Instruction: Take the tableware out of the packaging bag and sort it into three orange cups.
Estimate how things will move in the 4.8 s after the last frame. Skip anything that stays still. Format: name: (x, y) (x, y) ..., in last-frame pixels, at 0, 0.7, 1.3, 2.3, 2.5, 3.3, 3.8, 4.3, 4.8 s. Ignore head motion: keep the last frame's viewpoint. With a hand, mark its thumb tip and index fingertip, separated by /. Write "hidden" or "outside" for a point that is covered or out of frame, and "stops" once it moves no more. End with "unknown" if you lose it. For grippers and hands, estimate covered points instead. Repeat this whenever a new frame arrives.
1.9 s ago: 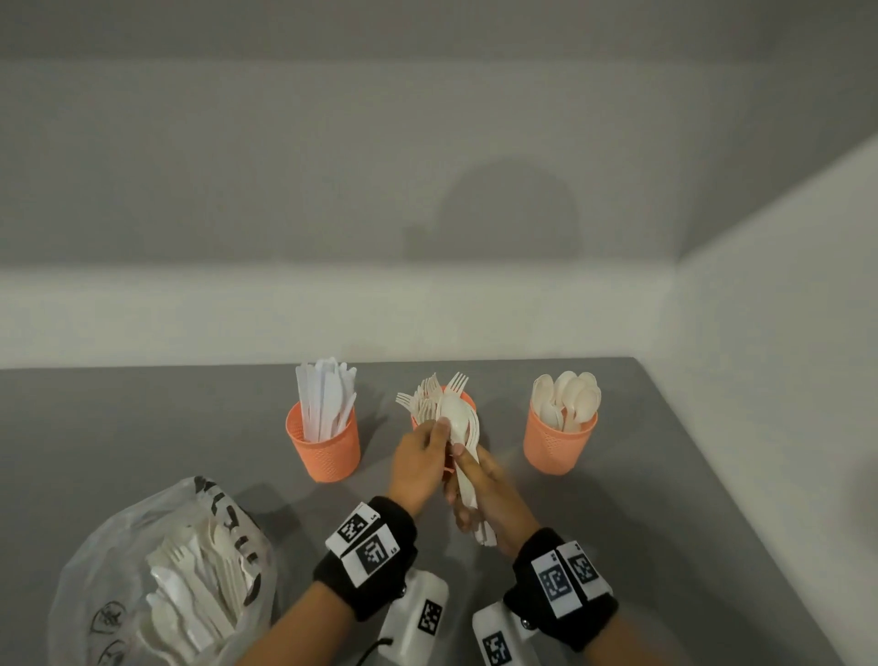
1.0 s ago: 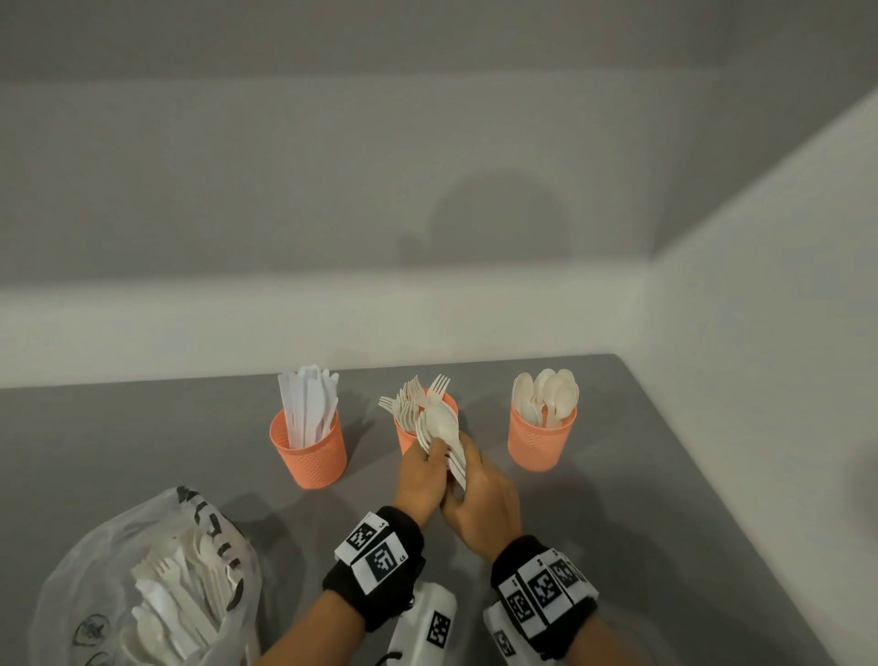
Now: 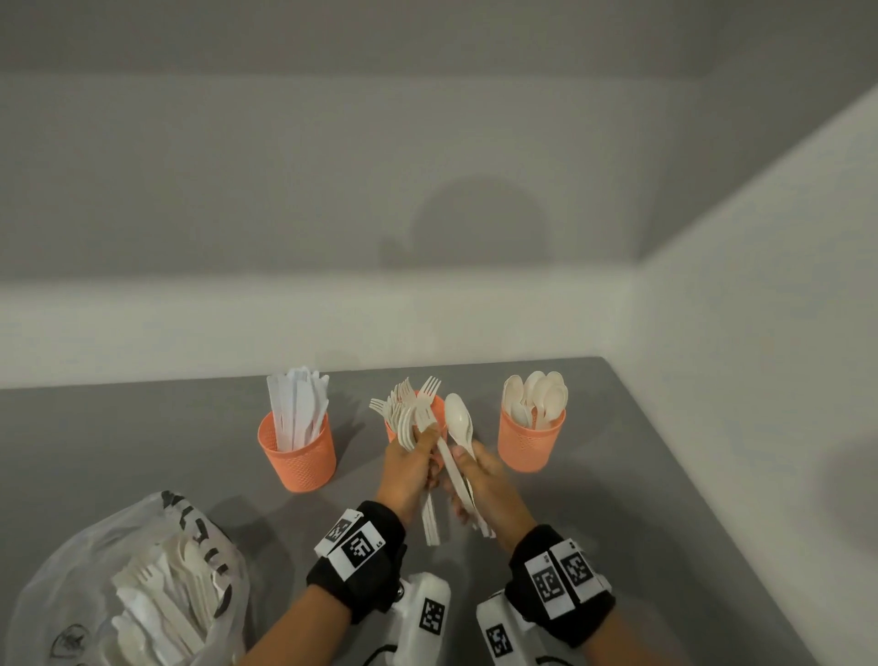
translucent printed plastic bag: (132, 590) (132, 590) (132, 590) (132, 590) (132, 590) (132, 590) (132, 590) (150, 629) (179, 609)
small bunch of white forks: (417, 460) (430, 432) (420, 429) (409, 349) (430, 373) hidden hidden hidden hidden
small bunch of white spoons: (465, 450) (463, 466) (465, 464) (566, 371) (540, 391) hidden hidden hidden hidden
left hand: (436, 426)/(446, 447) (458, 427)/(460, 439) (451, 426)/(441, 410) (424, 328)/(431, 336) (436, 358)/(439, 351) (462, 371)/(420, 339) (309, 401)/(315, 385) (75, 604)/(97, 586) (76, 598)/(128, 551)
right hand: (454, 445)/(438, 455) (464, 444)/(457, 477) (468, 447)/(447, 469) (569, 367)/(562, 347) (554, 395)/(540, 362) (524, 382)/(528, 360) (354, 417)/(332, 409) (116, 642)/(162, 603) (195, 652)/(210, 593)

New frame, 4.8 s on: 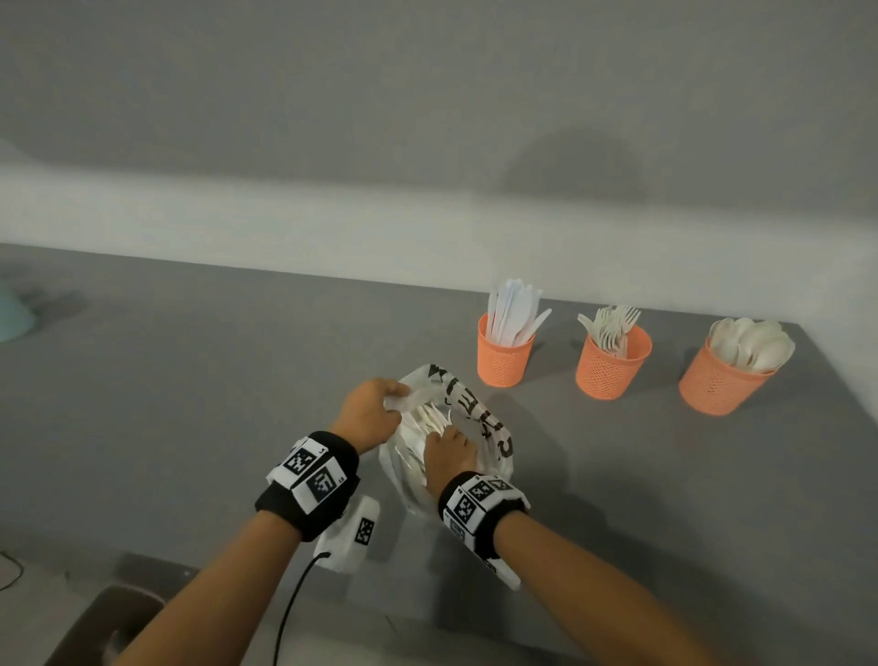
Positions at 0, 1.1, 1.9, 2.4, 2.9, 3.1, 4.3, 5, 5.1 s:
translucent printed plastic bag: (442, 439) (443, 411) stops
bunch of mixed white cutlery: (425, 428) (516, 344) (676, 347) (661, 346) (681, 367) (666, 366) (674, 376) (666, 382) (666, 381)
left hand: (386, 411)/(408, 390) (425, 336)/(431, 327) (631, 358)/(678, 382) (700, 356)/(684, 347) (706, 338)/(700, 363) (704, 335)/(666, 338) (665, 353)/(659, 357) (652, 353)/(652, 356) (645, 349)/(652, 363)
right hand: (436, 476)/(442, 440) (492, 342)/(496, 334) (638, 346)/(649, 337) (635, 384)/(643, 361) (660, 372)/(651, 389) (640, 372)/(642, 378) (653, 374)/(644, 381) (653, 377)/(636, 371) (655, 377)/(636, 372)

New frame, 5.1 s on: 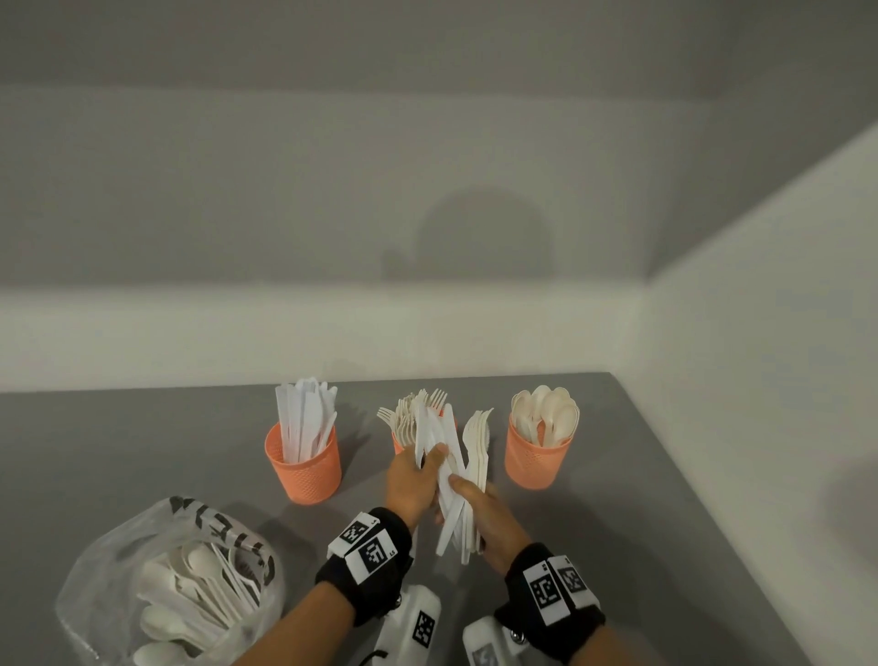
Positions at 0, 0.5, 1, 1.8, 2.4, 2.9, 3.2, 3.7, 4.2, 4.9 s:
bunch of mixed white cutlery: (461, 478) (449, 466) (433, 452) (442, 460) (464, 463) (484, 457) (475, 464) (480, 461) (451, 454) (439, 441)
few white plastic knives: (423, 437) (384, 429) (254, 350) hidden hidden hidden hidden hidden hidden hidden
small bunch of white knives: hidden hidden hidden hidden (425, 422) (403, 423) (434, 408) (414, 409) (395, 442) (230, 347)
left hand: (438, 443)/(446, 458) (382, 414)/(405, 432) (277, 340)/(282, 379) (418, 399)/(412, 408) (433, 414)/(423, 414) (408, 395)/(417, 406) (455, 411)/(457, 422) (428, 411)/(432, 423) (410, 438)/(414, 446) (254, 329)/(264, 374)
right hand: (446, 476)/(431, 472) (436, 467)/(422, 464) (421, 456)/(413, 461) (424, 457)/(411, 468) (448, 453)/(427, 470) (469, 454)/(463, 465) (453, 467)/(449, 478) (466, 445)/(447, 464) (444, 452)/(426, 465) (461, 418)/(418, 450)

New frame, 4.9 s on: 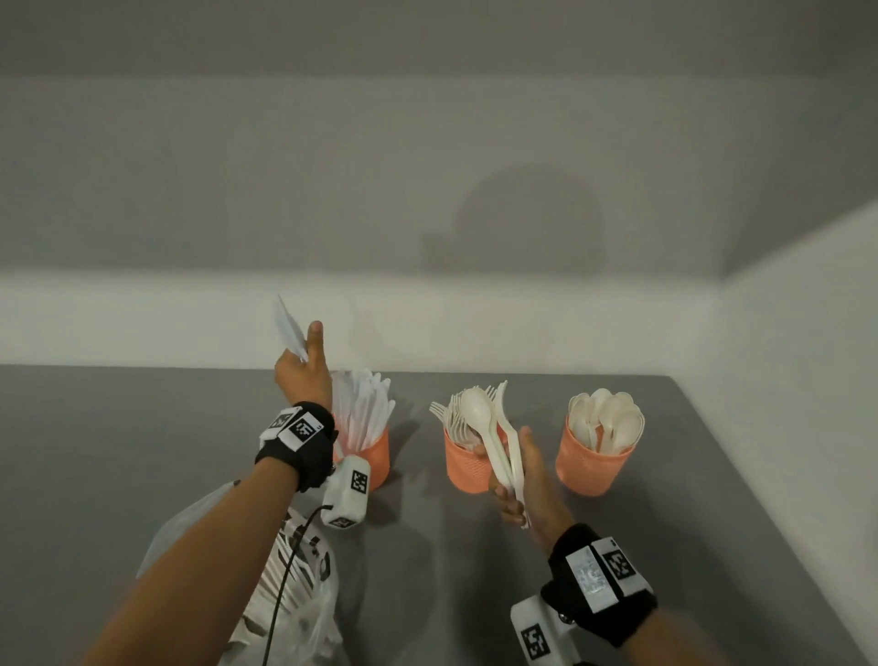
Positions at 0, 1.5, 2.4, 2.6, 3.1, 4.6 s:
bunch of mixed white cutlery: (497, 442) (514, 444) (511, 432) (520, 437) hidden hidden
small bunch of white knives: (292, 336) (361, 388) hidden hidden hidden hidden
few white plastic forks: hidden hidden hidden hidden (501, 421) (467, 406)
few white plastic spoons: hidden hidden hidden hidden (549, 430) (630, 419)
left hand: (316, 319)/(323, 364) (350, 379)/(350, 378) (534, 429)/(514, 457) (533, 432)/(528, 448) (512, 407)/(516, 422) (463, 371)/(477, 382)
right hand: (521, 420)/(473, 449) (516, 435)/(507, 470) (501, 457)/(508, 439) (507, 462)/(515, 444) (536, 445)/(526, 449) (618, 437)/(608, 428)

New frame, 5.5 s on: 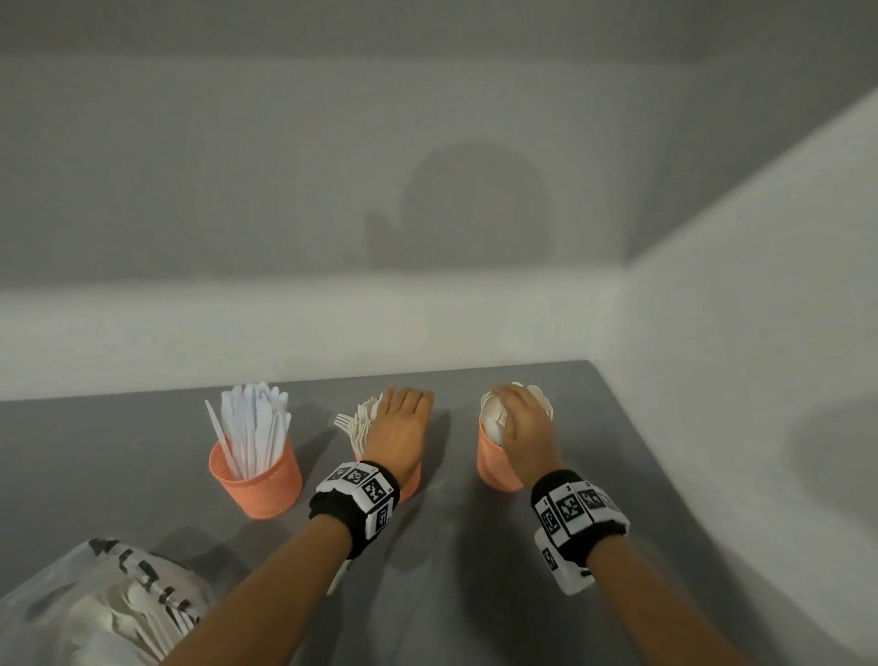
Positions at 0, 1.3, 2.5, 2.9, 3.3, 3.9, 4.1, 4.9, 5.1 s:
translucent printed plastic bag: (103, 608) outside (159, 641) (176, 641) (157, 652) (138, 651) (138, 653) outside outside
bunch of white spoons and forks: hidden hidden (156, 610) (164, 608) (163, 618) (137, 610) (128, 605) (381, 462) (430, 434)
left hand: (408, 421)/(426, 405) (58, 599)/(43, 622) (11, 642)/(75, 577) (50, 642)/(111, 572) (16, 647)/(77, 578) (10, 631)/(54, 578) (8, 634)/(54, 569) (355, 505)/(388, 518) (395, 463)/(440, 477)
right hand: (509, 411)/(491, 397) outside/(112, 659) (135, 657)/(188, 603) outside/(178, 605) (150, 655)/(184, 621) (100, 659)/(128, 609) (83, 634)/(109, 601) (356, 428)/(364, 440) (385, 432)/(410, 418)

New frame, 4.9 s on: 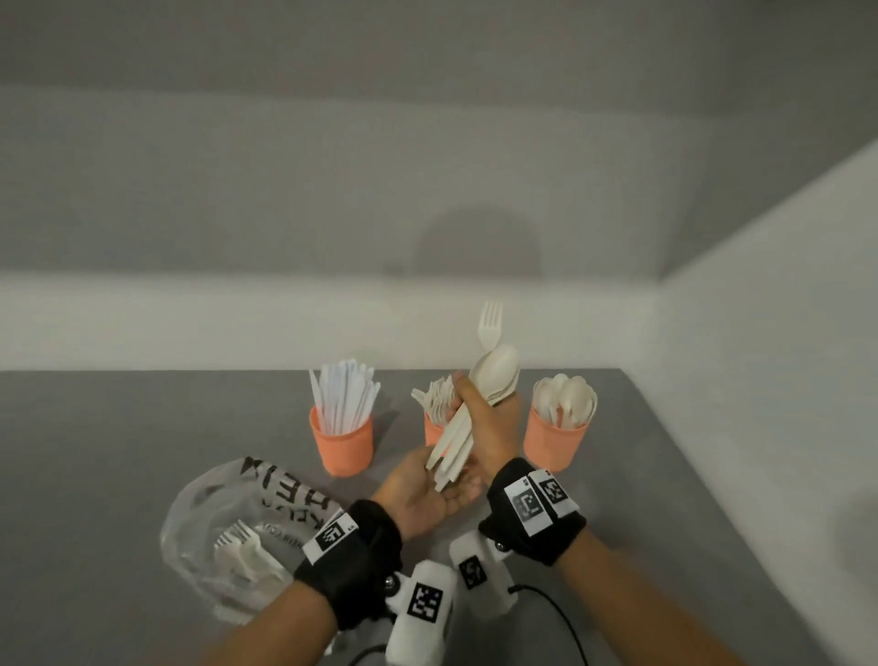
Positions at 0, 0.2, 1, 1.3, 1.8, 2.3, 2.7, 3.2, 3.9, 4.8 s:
bunch of white spoons and forks: (473, 409) (507, 394) (488, 422) (486, 434) (490, 447) (502, 435) (497, 437) (496, 430) (486, 423) (494, 418)
single white plastic knife: hidden hidden hidden hidden hidden hidden hidden (486, 447) (331, 332) hidden
left hand: (448, 445)/(478, 452) (477, 417)/(515, 428) (507, 382)/(509, 391) (495, 383)/(499, 396) (495, 377)/(491, 388) (488, 395)/(490, 393) (481, 397)/(478, 401) (482, 401)/(479, 395) (333, 321)/(323, 292) (480, 402)/(471, 407)
right hand: (455, 381)/(463, 390) (474, 389)/(490, 382) (463, 427)/(459, 424) (470, 459)/(458, 445) (467, 456)/(458, 457) (474, 426)/(476, 435) (477, 417)/(479, 440) (482, 407)/(470, 436) (473, 415)/(465, 428) (481, 412)/(472, 408)

